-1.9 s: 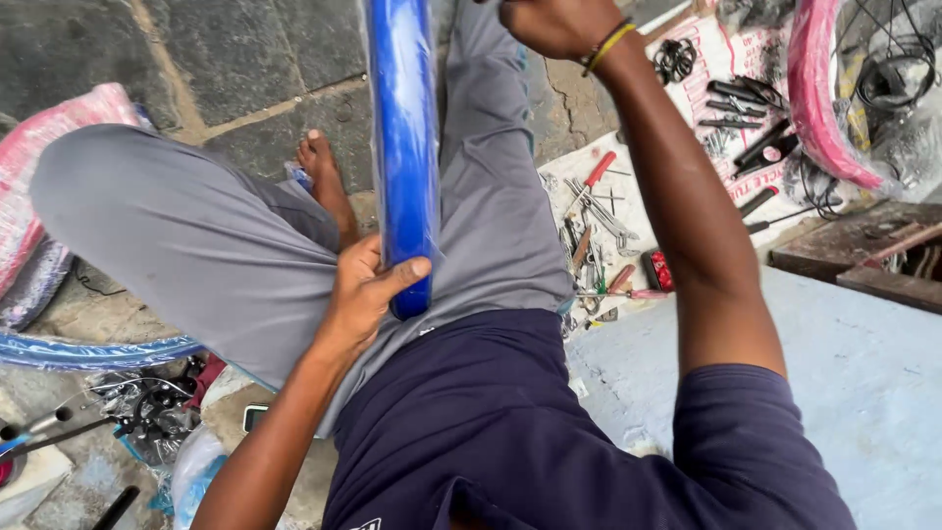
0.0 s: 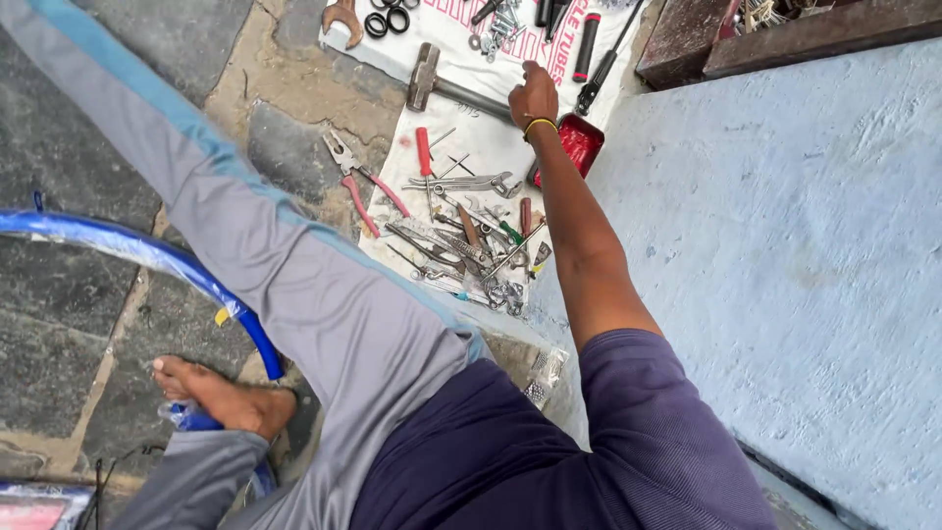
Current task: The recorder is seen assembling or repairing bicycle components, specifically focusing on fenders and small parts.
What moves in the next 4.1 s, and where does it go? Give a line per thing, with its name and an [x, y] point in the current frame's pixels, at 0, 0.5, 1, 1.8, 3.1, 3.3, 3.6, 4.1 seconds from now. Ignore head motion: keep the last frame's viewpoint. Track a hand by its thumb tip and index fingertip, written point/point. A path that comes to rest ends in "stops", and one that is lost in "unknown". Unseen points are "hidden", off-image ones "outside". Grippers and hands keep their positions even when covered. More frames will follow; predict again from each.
small silver bolt: hidden hidden [467, 72] [219, 381] [232, 368] [218, 374] [148, 357] hidden
right hand: [518, 87]/[522, 68] [518, 55]/[526, 67] [478, 77]/[471, 79] [225, 370]/[223, 367] [232, 371]/[232, 368] [221, 379]/[207, 369] [151, 363]/[132, 352] [168, 231]/[172, 225]

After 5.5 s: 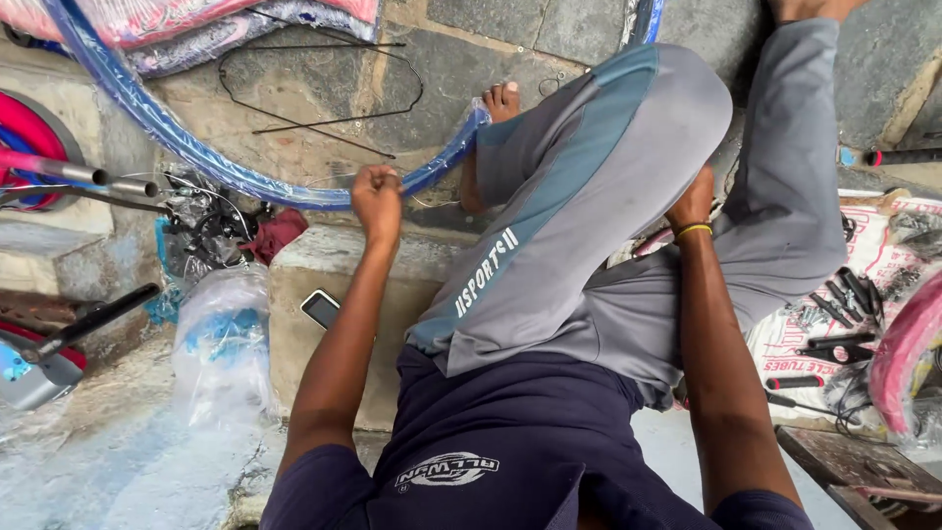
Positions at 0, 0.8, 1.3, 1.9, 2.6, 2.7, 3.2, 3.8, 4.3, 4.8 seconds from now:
blue plastic-wrapped bicycle fender: [646, 22] [646, 22] [646, 22] [646, 22] [637, 109] [634, 106] [740, 91] [722, 34] outside outside
black V-shaped wire fender stay: [316, 88] [316, 88] [316, 88] [316, 88] [316, 88] [316, 88] [316, 88] [316, 88] [316, 88] [497, 112]
small silver bolt: hidden hidden hidden hidden hidden hidden hidden [688, 113] [636, 35] outside
left hand: [394, 172]/[394, 170] [484, 142]/[470, 127] [503, 153]/[484, 141] [501, 151]/[482, 142] [520, 160]/[496, 139] [563, 167]/[528, 141] [628, 175]/[626, 143] [679, 118]/[681, 100] outside outside
right hand: [668, 162]/[665, 156] [561, 197]/[559, 190] [560, 190]/[551, 185] [561, 184]/[556, 179] [574, 173]/[577, 183] [567, 174]/[571, 181] [633, 145]/[630, 147] [701, 120]/[698, 107] [519, 47]/[519, 42] [526, 100]/[523, 91]

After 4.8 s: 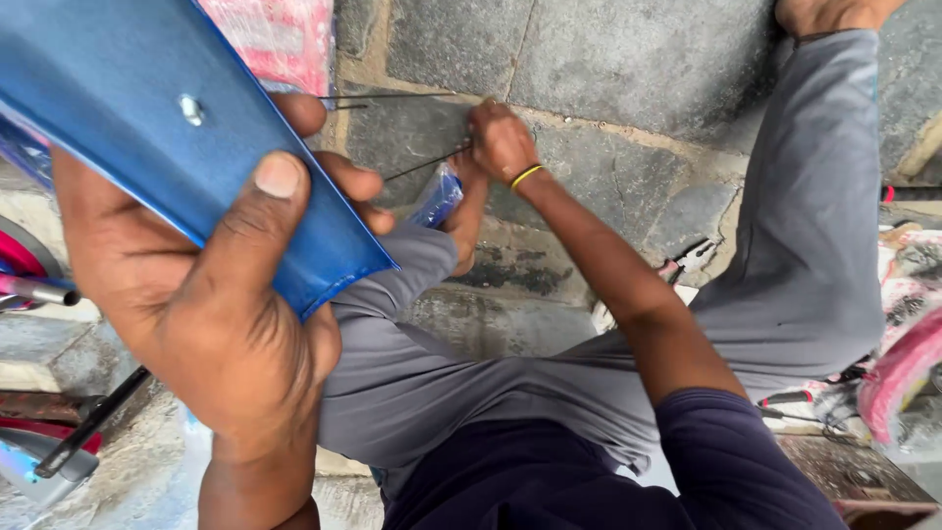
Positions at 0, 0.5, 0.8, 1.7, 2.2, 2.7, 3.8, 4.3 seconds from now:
blue plastic-wrapped bicycle fender: [118, 74] [460, 27] [565, 46] [714, 88] stops
black V-shaped wire fender stay: [434, 155] [733, 202] [916, 322] outside outside hidden hidden hidden
pink-handled pliers: [680, 264] [680, 264] [680, 264] [680, 264] [687, 253] [778, 348] [629, 420] [700, 337]
left hand: [278, 159]/[178, 90] [467, 81]/[459, 72] [529, 172]/[513, 152] [849, 440]/[865, 293] [835, 305]/[823, 237] [756, 242]/[800, 217] [734, 323]/[828, 322] [644, 320]/[706, 228]
right hand: [476, 131]/[473, 120] [801, 199]/[791, 198] [883, 395]/[879, 377] [729, 338]/[718, 323] [688, 267]/[708, 284] [762, 423]/[790, 408] outside [682, 422]/[678, 385]

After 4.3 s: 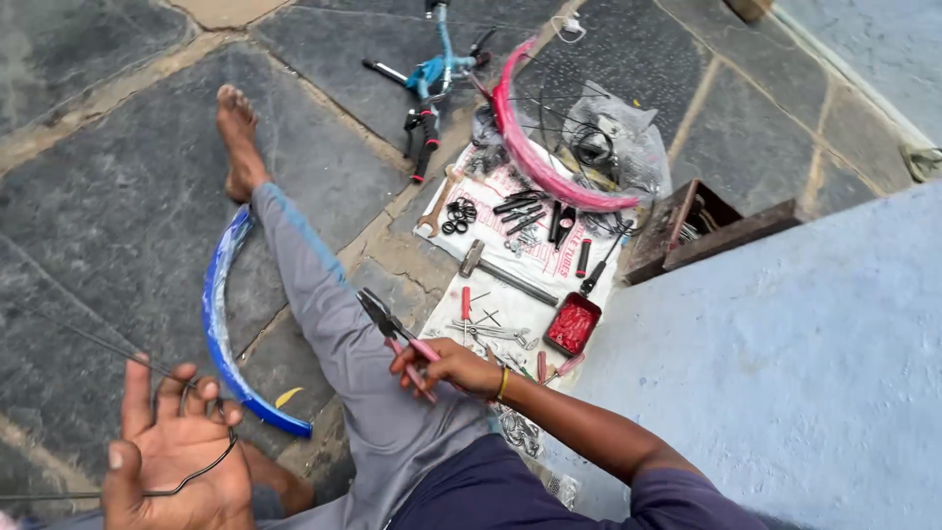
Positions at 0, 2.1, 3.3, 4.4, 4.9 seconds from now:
blue plastic-wrapped bicycle fender: [215, 324] [215, 324] [209, 303] [296, 277] [342, 284]
black V-shaped wire fender stay: [103, 427] [385, 240] [414, 217] [371, 290] [392, 306]
pink-handled pliers: [397, 339] [456, 314] stops
small silver bolt: hidden hidden hidden [330, 395] [362, 392]
right hand: [432, 380]/[403, 373] [366, 303]/[358, 236] [379, 287]/[391, 220] [319, 403]/[272, 391] [350, 399]/[319, 386]

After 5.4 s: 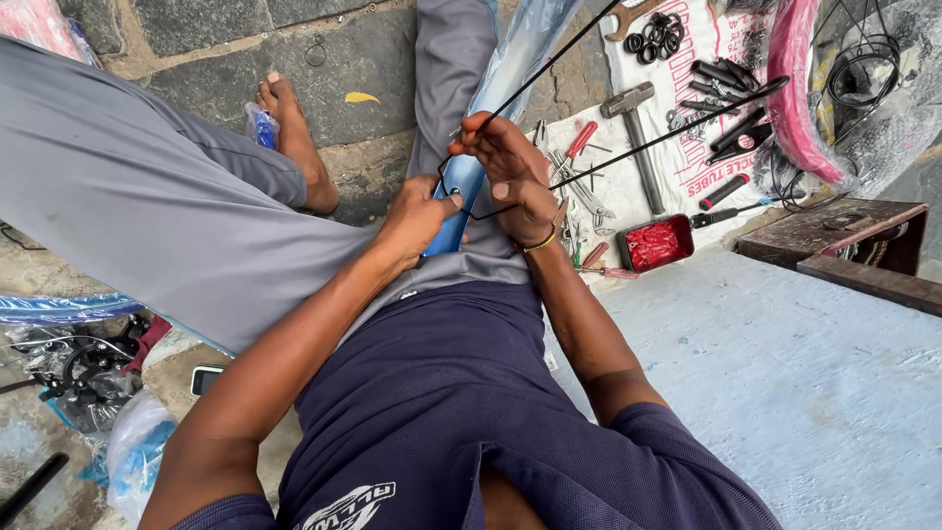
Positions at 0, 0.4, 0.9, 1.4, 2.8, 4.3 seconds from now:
blue plastic-wrapped bicycle fender: [523, 52] [492, 68] outside outside [551, 75] [549, 72]
black V-shaped wire fender stay: [596, 118] [530, 114] [263, 107] outside [641, 160] [636, 162]
small silver bolt: [455, 191] [454, 187] [353, 151] [293, 2] [472, 190] hidden
left hand: [462, 197]/[462, 196] [455, 193]/[458, 199] [358, 161]/[358, 162] [297, 14]/[302, 22] [477, 197]/[476, 197] [474, 204]/[473, 200]
right hand: [505, 197]/[467, 124] [566, 188]/[563, 92] [507, 113]/[505, 95] [472, 109]/[469, 96] [504, 179]/[499, 172] [479, 199]/[473, 192]

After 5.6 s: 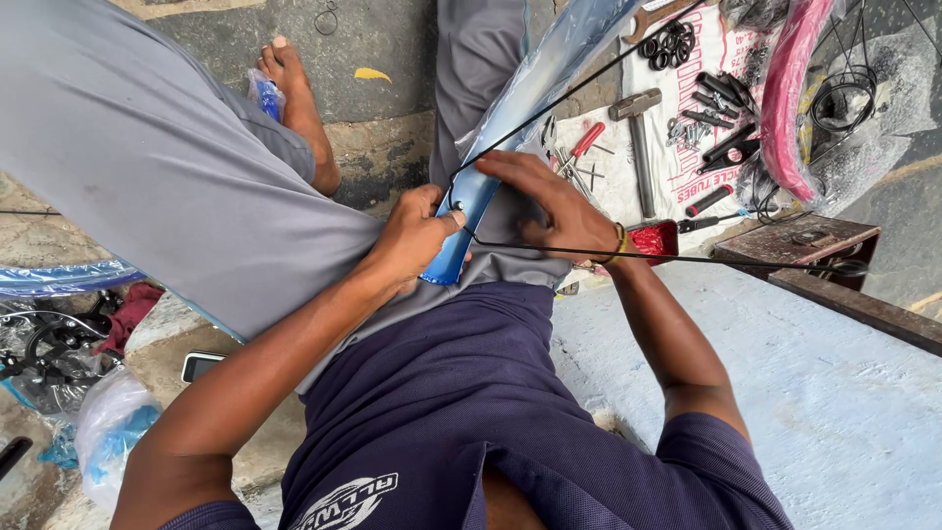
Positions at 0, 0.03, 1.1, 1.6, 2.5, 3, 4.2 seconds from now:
blue plastic-wrapped bicycle fender: [548, 71] [546, 71] [556, 138] [574, 139] [539, 128] [536, 122] [538, 103]
black V-shaped wire fender stay: [626, 169] [623, 169] [647, 186] [644, 183] [591, 178] [568, 166] [554, 160]
small silver bolt: [458, 205] [456, 205] hidden [530, 259] [505, 258] [506, 257] hidden
left hand: [464, 213]/[464, 210] [465, 214]/[465, 210] [469, 254]/[474, 246] [456, 273]/[473, 247] [470, 264]/[494, 265] [477, 273]/[493, 271] [475, 287]/[507, 273]
right hand: [523, 238]/[483, 169] [517, 251]/[490, 163] [521, 244]/[495, 223] [571, 243]/[539, 231] [544, 247]/[515, 227] [546, 249]/[507, 222] [586, 252]/[500, 189]

